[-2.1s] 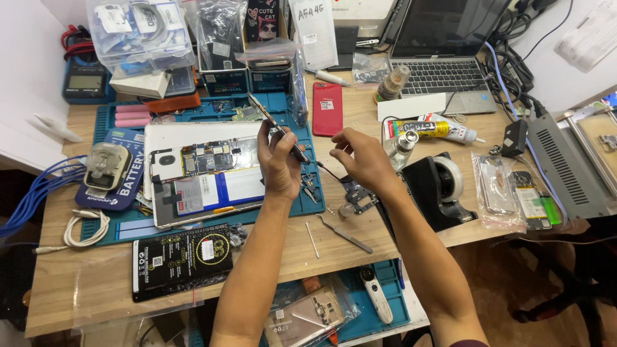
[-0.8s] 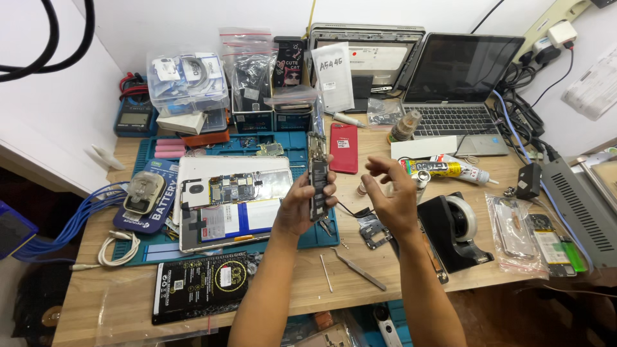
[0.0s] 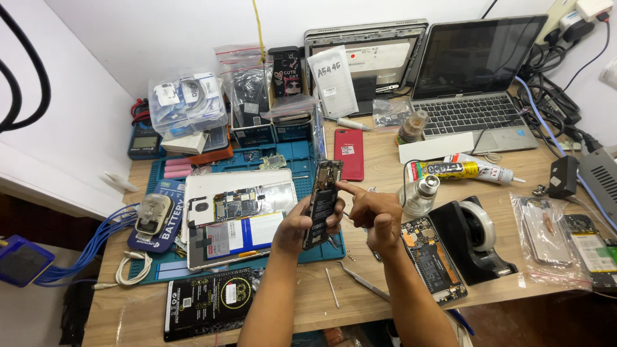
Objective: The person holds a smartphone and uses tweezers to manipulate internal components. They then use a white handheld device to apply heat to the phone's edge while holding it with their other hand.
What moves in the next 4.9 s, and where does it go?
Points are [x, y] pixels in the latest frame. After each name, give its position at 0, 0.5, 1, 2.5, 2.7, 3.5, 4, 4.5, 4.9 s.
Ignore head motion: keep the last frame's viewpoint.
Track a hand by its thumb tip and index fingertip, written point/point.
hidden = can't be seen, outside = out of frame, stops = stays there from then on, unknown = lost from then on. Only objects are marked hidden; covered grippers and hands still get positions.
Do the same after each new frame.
opened black smartphone: [323, 203] [326, 205] [333, 210] [336, 211] [331, 208] [335, 212] [330, 206] stops
thin black charging cable: [402, 188] [406, 189] [407, 188] [408, 190] [406, 189] [407, 191] [405, 190] [404, 200] [406, 202]
left hand: [312, 225]/[340, 199] [315, 226]/[342, 201] [324, 231]/[351, 201] [324, 231]/[355, 203] [319, 228]/[352, 202] [324, 230]/[356, 202] [317, 224]/[351, 199] [320, 222]/[349, 196] [323, 223]/[352, 199]
right hand: [394, 220]/[350, 223] [362, 243]/[344, 224] [391, 227]/[348, 222] [370, 247]/[346, 224] [362, 253]/[343, 224] [372, 248]/[345, 220] [360, 250]/[341, 220] [340, 248]/[339, 222] [369, 235]/[342, 218]

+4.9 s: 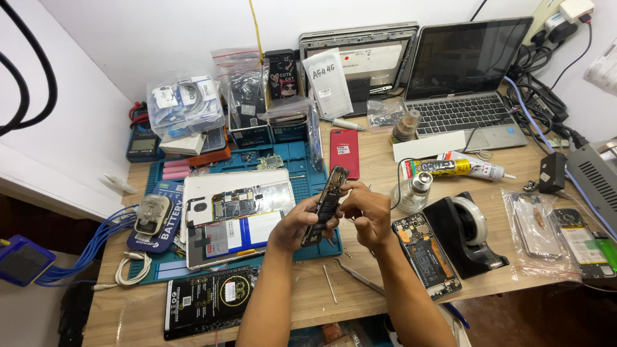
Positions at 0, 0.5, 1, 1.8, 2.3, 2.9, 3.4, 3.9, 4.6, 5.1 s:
opened black smartphone: [326, 205] [319, 199] [320, 199] [324, 204] [321, 202] [323, 200] [350, 221] [330, 232] [322, 288] [325, 289]
white handheld magnifier: [389, 329] [389, 329] [389, 329] [389, 329] [389, 329] [389, 329] [401, 340] [394, 316] [361, 264] [383, 272]
thin black charging cable: [398, 198] [356, 222] [350, 216] [360, 224] [395, 208] [372, 234] [373, 225] [360, 222] stops
left hand: [319, 219]/[346, 197] [306, 209]/[340, 192] [315, 212]/[341, 183] [326, 214]/[347, 194] [324, 212]/[342, 190] [329, 201]/[339, 198] [348, 244]/[359, 227] [331, 253]/[347, 229] [321, 314]/[325, 279] [246, 268]/[316, 271]
right hand: [363, 228]/[337, 215] [411, 202]/[355, 206] [413, 203]/[349, 216] [423, 193]/[364, 207] [338, 190]/[336, 179] [402, 270]/[415, 291] outside/[410, 327] [390, 325]/[403, 302] [349, 285]/[370, 235] [359, 284]/[368, 275]

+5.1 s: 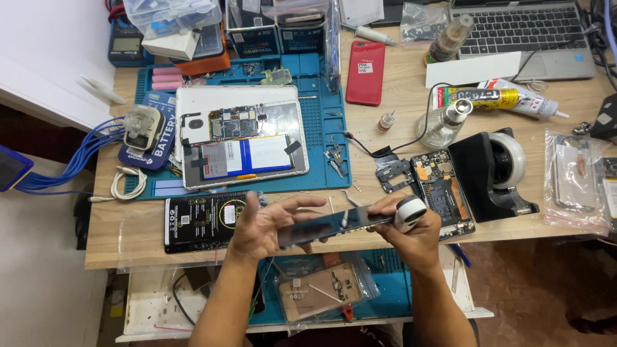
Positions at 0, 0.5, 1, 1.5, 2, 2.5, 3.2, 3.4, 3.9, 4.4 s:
opened black smartphone: [333, 225] [318, 211] [318, 207] [319, 207] [317, 208] [309, 209] [307, 208] stops
white handheld magnifier: [409, 214] [383, 240] [384, 229] [388, 225] [378, 218] [365, 214] [369, 211] [340, 223] [338, 227] [335, 229]
left hand: [245, 195]/[323, 205] [322, 219]/[291, 189] [325, 222]/[288, 190] [327, 220]/[288, 191] [320, 216]/[290, 195] [312, 217]/[282, 196] [308, 214]/[277, 196] stops
right hand: [371, 223]/[382, 214] [353, 231]/[367, 225] [352, 225]/[367, 218] [353, 223]/[368, 215] [349, 218]/[356, 211] [342, 218]/[347, 206] [360, 224]/[378, 202] [341, 235]/[350, 208] [340, 236]/[342, 212] [338, 239]/[340, 213]

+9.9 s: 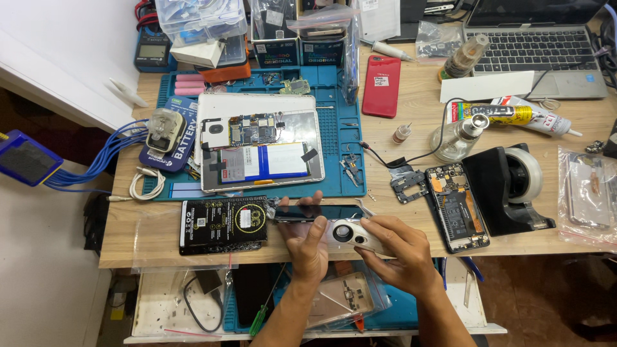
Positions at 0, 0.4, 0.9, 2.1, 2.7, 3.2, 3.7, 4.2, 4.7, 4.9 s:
opened black smartphone: [318, 212] [317, 212] [318, 212] [317, 212] [331, 222] [339, 225] [343, 252] [345, 231] [352, 251] [355, 252]
white handheld magnifier: [360, 237] [360, 236] [361, 236] [379, 225] [389, 227] [407, 224] [410, 255] [407, 227] [420, 248] [422, 250]
left hand: [322, 222]/[290, 201] [321, 222]/[289, 201] [321, 222]/[288, 201] [317, 221]/[289, 203] [332, 225]/[297, 208] [318, 230]/[303, 208] [306, 255]/[309, 242] [306, 239]/[305, 223] [332, 220]/[336, 216] [343, 212]/[342, 214]
right hand: [358, 247]/[362, 221] [358, 247]/[363, 221] [359, 246]/[364, 220] [371, 240]/[384, 214] [368, 232]/[372, 218] [378, 227]/[389, 216] [383, 257]/[394, 245] [381, 231]/[392, 218] [389, 247]/[402, 233] [390, 249]/[403, 234]

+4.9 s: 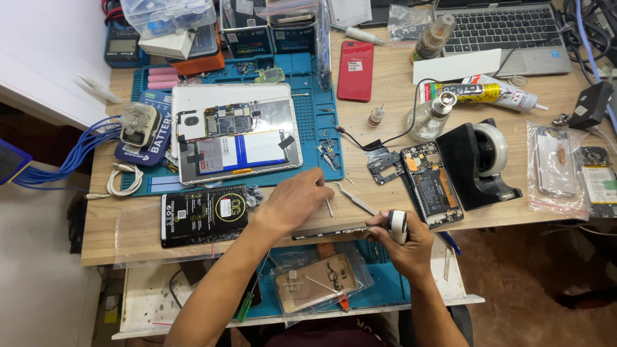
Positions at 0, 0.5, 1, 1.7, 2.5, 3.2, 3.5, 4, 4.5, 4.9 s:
opened black smartphone: [334, 233] [325, 224] [326, 215] [330, 215] [327, 214] stops
white handheld magnifier: [397, 227] [385, 214] [380, 210] [380, 211] [380, 227] [369, 230] [362, 230] stops
left hand: [322, 196]/[321, 198] [320, 192]/[315, 191] [327, 221]/[341, 218] [328, 222]/[344, 216] [332, 229]/[340, 214] [329, 224]/[340, 213] [330, 223]/[338, 211] [324, 220]/[336, 208] stops
right hand: [367, 228]/[378, 213] [359, 217]/[367, 202] [358, 209]/[367, 196] [358, 211]/[366, 199] [372, 238]/[385, 215] [364, 241]/[373, 221] [357, 240]/[366, 222] stops

